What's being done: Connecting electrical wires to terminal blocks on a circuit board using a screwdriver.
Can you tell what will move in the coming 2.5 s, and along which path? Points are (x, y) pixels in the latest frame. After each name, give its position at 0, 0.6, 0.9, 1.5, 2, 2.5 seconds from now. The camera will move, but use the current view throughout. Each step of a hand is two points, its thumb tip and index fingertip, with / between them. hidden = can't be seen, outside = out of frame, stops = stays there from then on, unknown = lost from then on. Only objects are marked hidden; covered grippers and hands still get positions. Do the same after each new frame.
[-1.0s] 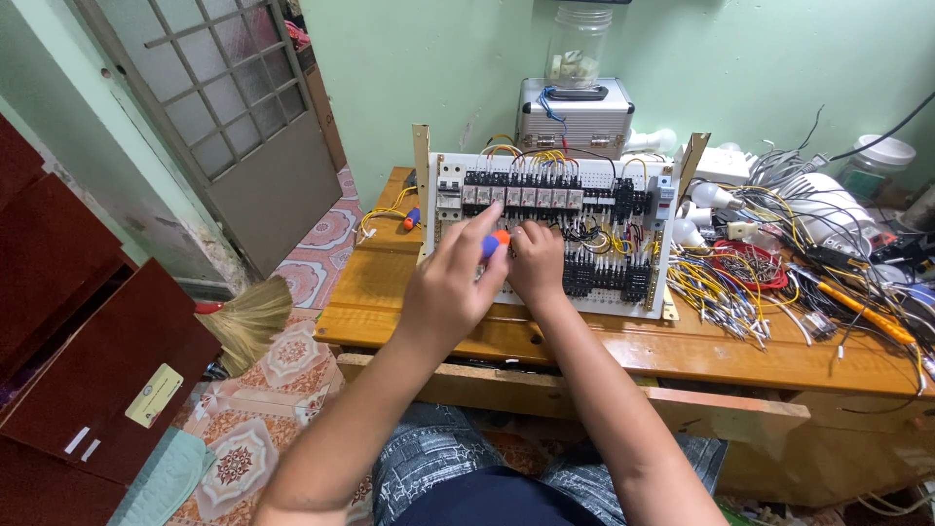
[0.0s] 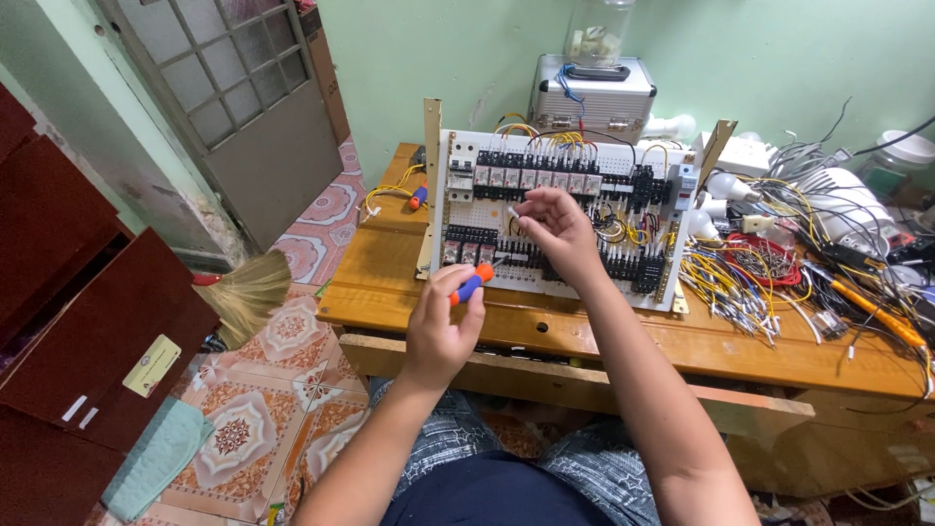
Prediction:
blue and orange screwdriver: (472, 283) (496, 271) (512, 266) hidden hidden (506, 261)
yellow wire with white sleeve: (513, 216) (501, 242) hidden hidden hidden hidden
left hand: (475, 292)/(468, 270) (501, 295)/(516, 272) (517, 297)/(524, 273) (519, 285)/(511, 280) (513, 279)/(503, 275) (509, 273)/(509, 284)
right hand: (523, 219)/(531, 196) (513, 238)/(508, 237) (511, 236)/(513, 235) (508, 237)/(511, 234) (507, 237)/(510, 234) (519, 244)/(514, 241)

